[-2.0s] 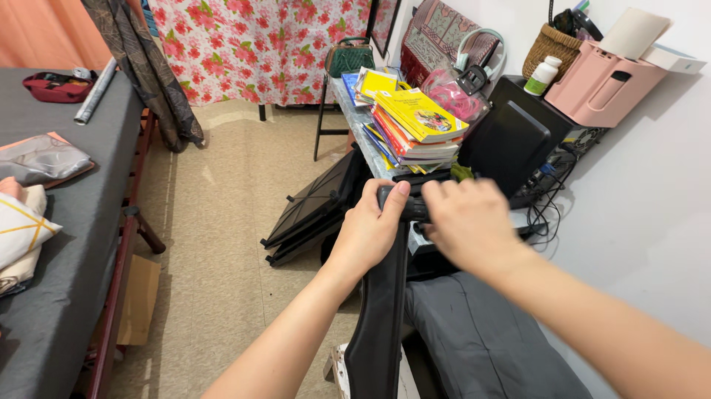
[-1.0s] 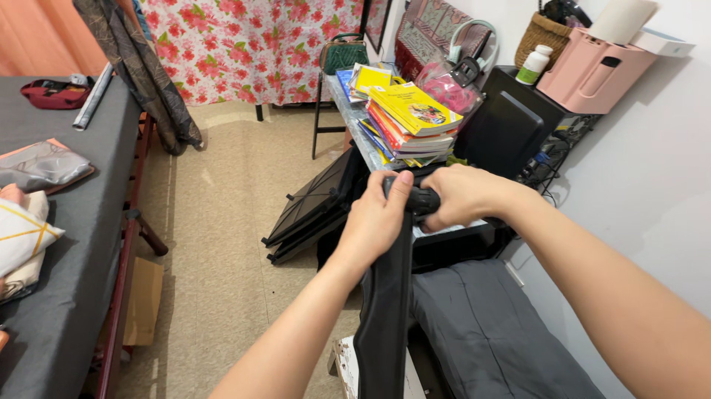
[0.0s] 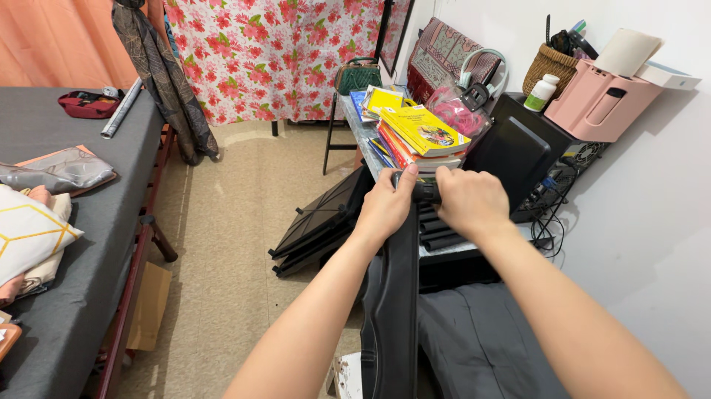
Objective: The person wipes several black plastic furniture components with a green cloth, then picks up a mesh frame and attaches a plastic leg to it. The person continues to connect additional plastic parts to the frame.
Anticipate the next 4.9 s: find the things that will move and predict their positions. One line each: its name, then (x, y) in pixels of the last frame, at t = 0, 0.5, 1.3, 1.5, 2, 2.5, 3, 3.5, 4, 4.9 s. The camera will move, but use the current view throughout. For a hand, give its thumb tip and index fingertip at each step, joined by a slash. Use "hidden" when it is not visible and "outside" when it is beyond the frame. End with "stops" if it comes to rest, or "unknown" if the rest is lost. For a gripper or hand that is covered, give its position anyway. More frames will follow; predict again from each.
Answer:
black mesh frame: (393, 290) (392, 284) (402, 284) (400, 283) (386, 285) (370, 292) (340, 302) (334, 314) (322, 314) (331, 294)
black plastic tube leg: (447, 193) (444, 185) (454, 186) (449, 183) (433, 185) (408, 194) (367, 192) (348, 187) (334, 190) (361, 189)
left hand: (413, 167)/(402, 175) (414, 157)/(402, 173) (414, 156)/(407, 172) (410, 155)/(403, 170) (393, 162)/(388, 175) (363, 170)/(364, 183) (313, 174)/(320, 183) (297, 166)/(302, 180) (290, 178)/(289, 187) (319, 170)/(315, 179)
right hand: (437, 205)/(448, 187) (433, 201)/(445, 178) (442, 199)/(457, 183) (439, 198)/(451, 184) (419, 200)/(430, 182) (394, 220)/(407, 189) (353, 224)/(360, 191) (340, 203)/(349, 182) (334, 218)/(341, 200) (356, 203)/(361, 180)

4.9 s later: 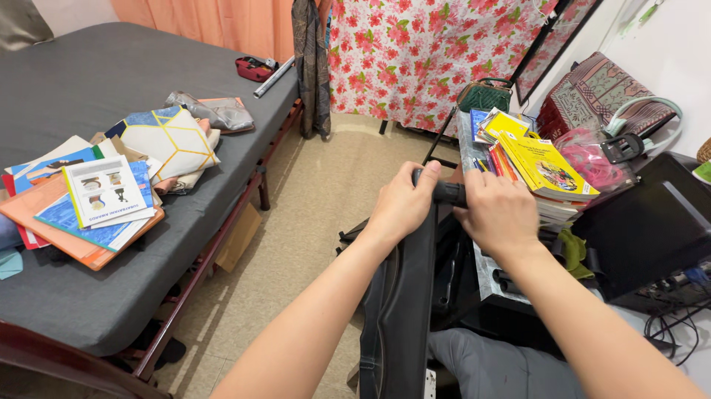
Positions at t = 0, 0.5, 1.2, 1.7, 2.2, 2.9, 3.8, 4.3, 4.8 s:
black mesh frame: (404, 286) (412, 288) (424, 289) (425, 288) (421, 281) (419, 279) (427, 281) (419, 279) (426, 281)
black plastic tube leg: (469, 196) (483, 206) (495, 207) (492, 206) (493, 197) (496, 196) (500, 203) (496, 197) (491, 196)
left hand: (436, 163)/(424, 172) (451, 170)/(435, 176) (468, 171)/(453, 179) (464, 172)/(451, 181) (459, 164)/(447, 175) (455, 165)/(444, 173) (461, 167)/(446, 179) (457, 165)/(443, 173) (457, 163)/(442, 170)
right hand: (459, 208)/(474, 187) (469, 228)/(470, 205) (485, 232)/(489, 215) (490, 226)/(493, 210) (475, 207)/(495, 193) (488, 202)/(499, 171) (517, 172)/(514, 198) (493, 217)/(502, 173) (477, 198)/(492, 191)

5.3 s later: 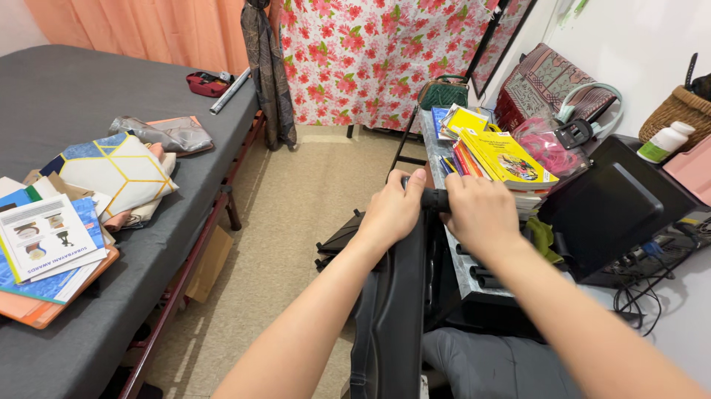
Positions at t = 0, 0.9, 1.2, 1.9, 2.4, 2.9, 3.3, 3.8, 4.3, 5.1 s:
left hand: (421, 171)/(409, 179) (422, 168)/(414, 179) (426, 172)/(410, 178) (434, 174)/(417, 177) (443, 174)/(424, 176) (436, 175)/(416, 178) (436, 178)/(421, 183) (425, 172)/(410, 178) (432, 178)/(413, 183) (440, 174)/(422, 180)
right hand: (444, 207)/(455, 194) (435, 213)/(452, 194) (447, 210)/(452, 200) (447, 210)/(461, 196) (452, 228)/(458, 206) (453, 208)/(461, 194) (453, 230)/(457, 215) (444, 209)/(459, 198) (461, 227)/(466, 216) (466, 217)/(468, 199)

